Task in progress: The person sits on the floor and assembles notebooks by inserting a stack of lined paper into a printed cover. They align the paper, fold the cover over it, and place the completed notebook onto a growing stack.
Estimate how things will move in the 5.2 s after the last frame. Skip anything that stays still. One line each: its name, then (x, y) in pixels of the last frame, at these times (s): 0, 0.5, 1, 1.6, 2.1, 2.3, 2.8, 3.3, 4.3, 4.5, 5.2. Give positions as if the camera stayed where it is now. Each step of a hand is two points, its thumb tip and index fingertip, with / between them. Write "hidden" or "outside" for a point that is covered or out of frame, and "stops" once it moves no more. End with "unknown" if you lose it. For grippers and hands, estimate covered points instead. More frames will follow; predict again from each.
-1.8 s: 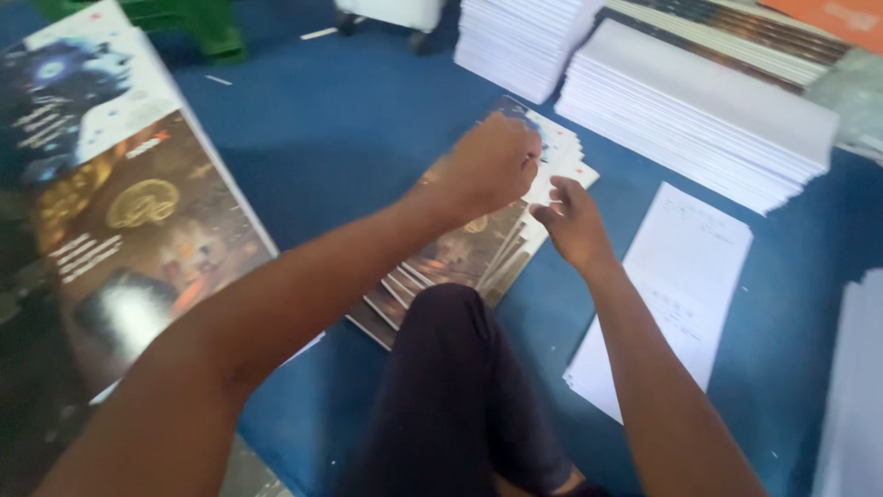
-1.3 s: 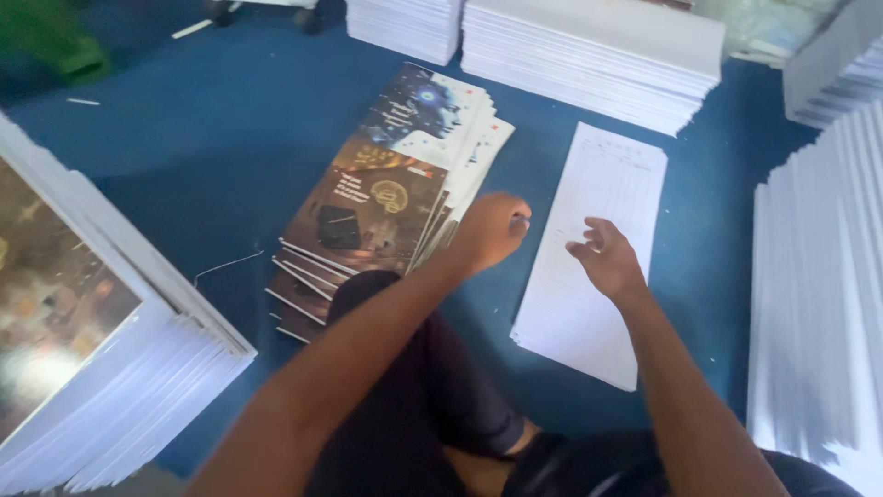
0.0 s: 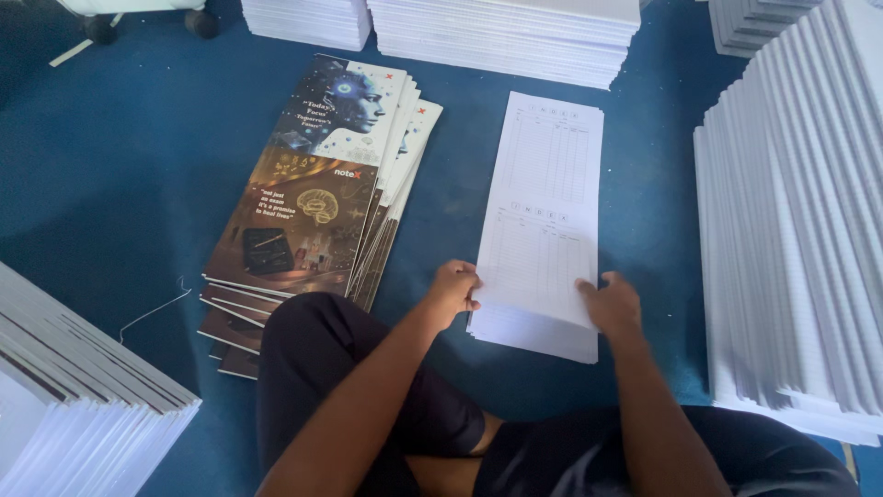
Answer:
folded white index sheet: (542, 210) (545, 202) (539, 205) (530, 206) (527, 200) (536, 202) (530, 192) (537, 211) (536, 219) stops
left hand: (480, 281)/(478, 273) (479, 277)/(478, 268) (508, 278)/(496, 263) (546, 253)/(531, 252) (528, 238)/(523, 244) (520, 235)/(515, 235) (449, 207)/(443, 204) (426, 237)/(417, 233) (433, 252)/(421, 228) (435, 250)/(422, 226) (482, 228)/(481, 205)
right hand: (580, 283)/(605, 278) (589, 274)/(584, 282) (560, 269)/(568, 283) (542, 277)/(554, 287) (561, 254)/(554, 269) (558, 270)/(555, 276) (611, 257)/(611, 259) (633, 278)/(640, 282) (633, 271)/(666, 260) (661, 237)/(688, 223) outside

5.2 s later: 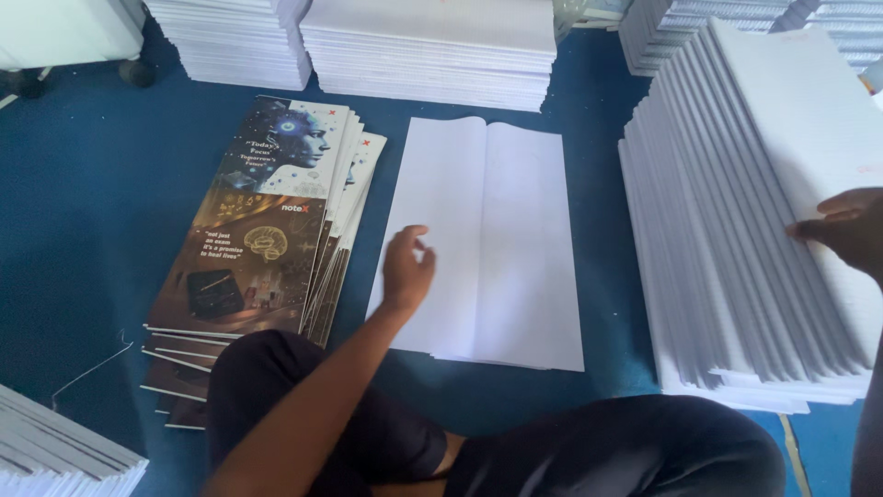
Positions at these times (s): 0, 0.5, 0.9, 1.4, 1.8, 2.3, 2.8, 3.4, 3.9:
bundle of lined paper: (814, 155) (828, 165) (823, 179) (787, 183) (767, 195) (770, 191) (738, 187) (586, 200) (545, 223)
left hand: (430, 251)/(426, 229) (660, 277)/(649, 258) (803, 275)/(767, 276) (750, 279)/(746, 269) (701, 273)/(698, 264) (671, 272)/(673, 272) (629, 279)/(626, 278) (403, 277)/(377, 264) (384, 289)/(364, 264)
right hand: (789, 227)/(826, 210) (779, 223)/(817, 216) (720, 187)/(770, 182) (726, 172)/(757, 180) (785, 190)/(833, 210) (816, 185)/(834, 183) (774, 170)/(784, 144) (608, 198)/(610, 177) (563, 226)/(570, 212)

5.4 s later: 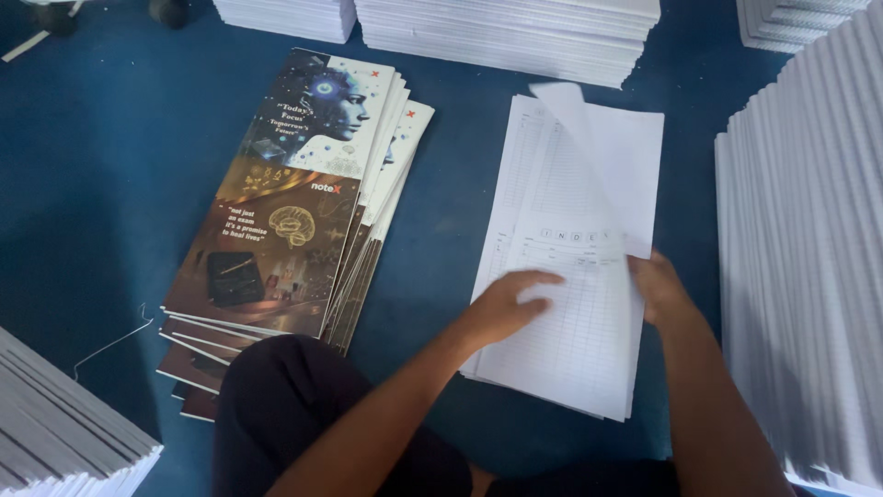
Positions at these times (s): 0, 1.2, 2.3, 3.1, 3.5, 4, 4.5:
folded white index sheet: (563, 246) (554, 250) (556, 235) (559, 233) (560, 234) (561, 228) (546, 235)
left hand: (545, 302)/(557, 283) (498, 252)/(505, 253) (488, 231)/(504, 236) (488, 230)/(499, 234) (493, 230)/(504, 239) (511, 228)/(514, 234) (511, 237)/(510, 237)
right hand: (621, 247)/(617, 245) (593, 258)/(594, 244) (587, 250)/(589, 228) (591, 252)/(597, 231) (589, 252)/(594, 233) (592, 242)/(595, 234) (580, 242)/(581, 229)

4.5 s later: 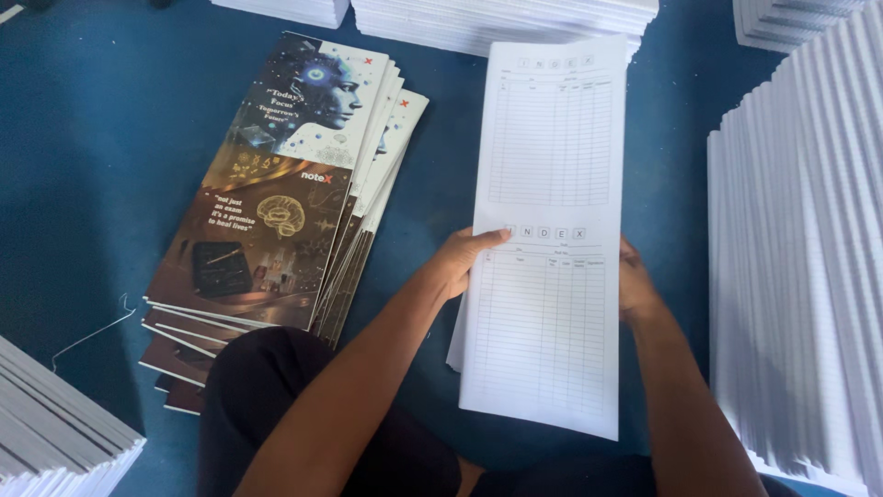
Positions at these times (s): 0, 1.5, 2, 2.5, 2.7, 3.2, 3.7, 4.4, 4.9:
folded white index sheet: (546, 231) (528, 257) (529, 255) (549, 243) (547, 245) (542, 255) (540, 256) (557, 257) (561, 255)
printed notebook cover: (276, 170) (276, 170) (276, 170) (276, 170) (274, 173) (286, 172) (297, 173) (307, 174) (366, 181)
left hand: (509, 232)/(508, 232) (491, 248)/(495, 258) (491, 248)/(493, 256) (417, 217)/(412, 215) (352, 229)/(338, 208) (362, 250)/(318, 193) (362, 239)/(336, 218) (363, 240)/(348, 222) (419, 229)/(411, 214)
right hand: (579, 239)/(580, 226) (559, 250)/(557, 269) (553, 261)/(558, 250) (574, 252)/(578, 241) (573, 257)/(576, 247) (566, 262)/(570, 255) (565, 265)/(569, 259) (582, 263)/(589, 253) (584, 260)/(589, 249)

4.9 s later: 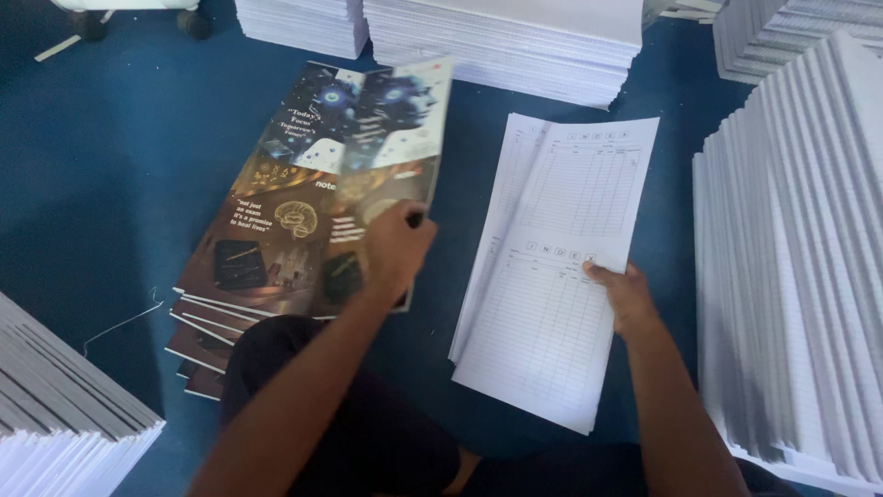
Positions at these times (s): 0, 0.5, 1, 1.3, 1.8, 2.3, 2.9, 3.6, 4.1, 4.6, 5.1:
folded white index sheet: (561, 260) (596, 256) (627, 243) (629, 239) (608, 250) (615, 258) (623, 244) (622, 230) (624, 230) hidden hidden
printed notebook cover: (382, 186) (475, 219) (474, 226) (482, 221) (511, 229) (544, 246) (537, 250) (544, 234) stops
left hand: (429, 231)/(422, 218) (518, 261)/(505, 246) (515, 275)/(510, 255) (526, 264)/(519, 246) (555, 280)/(548, 262) (579, 315)/(575, 292) (480, 232)/(471, 218) (475, 222)/(484, 209) stops
right hand: (583, 262)/(588, 254) (624, 261)/(627, 249) (653, 253)/(664, 242) (655, 248)/(663, 237) (615, 260)/(623, 248) (600, 266)/(602, 255) (598, 262)/(598, 249) (591, 252)/(588, 241) stops

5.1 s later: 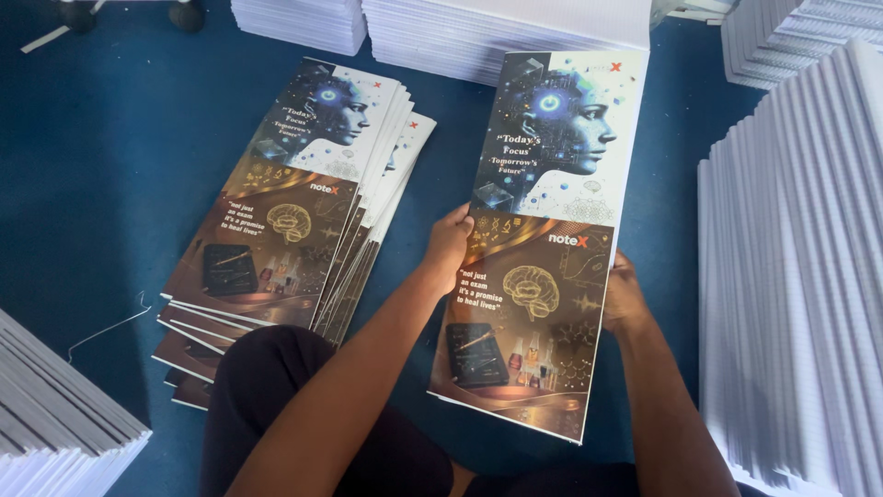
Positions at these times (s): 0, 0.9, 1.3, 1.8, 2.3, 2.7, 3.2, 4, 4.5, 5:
printed notebook cover: (541, 231) (551, 225) (551, 232) (539, 237) (527, 253) (524, 261) (529, 259) (515, 220) (377, 191) (138, 182)
left hand: (471, 217)/(477, 203) (485, 216)/(495, 201) (503, 231)/(507, 219) (495, 238)/(495, 228) (488, 252)/(488, 247) (486, 255)/(486, 250) (489, 276)/(488, 257) (466, 270)/(458, 222) (322, 273)/(307, 206) (69, 293)/(32, 221)
right hand: (583, 256)/(581, 246) (592, 259)/(590, 251) (600, 263)/(602, 251) (576, 271)/(578, 253) (566, 271)/(567, 253) (591, 246)/(570, 259) (564, 269)/(567, 256) (560, 232)/(566, 222) (447, 200)/(450, 181) (237, 167)/(247, 149)

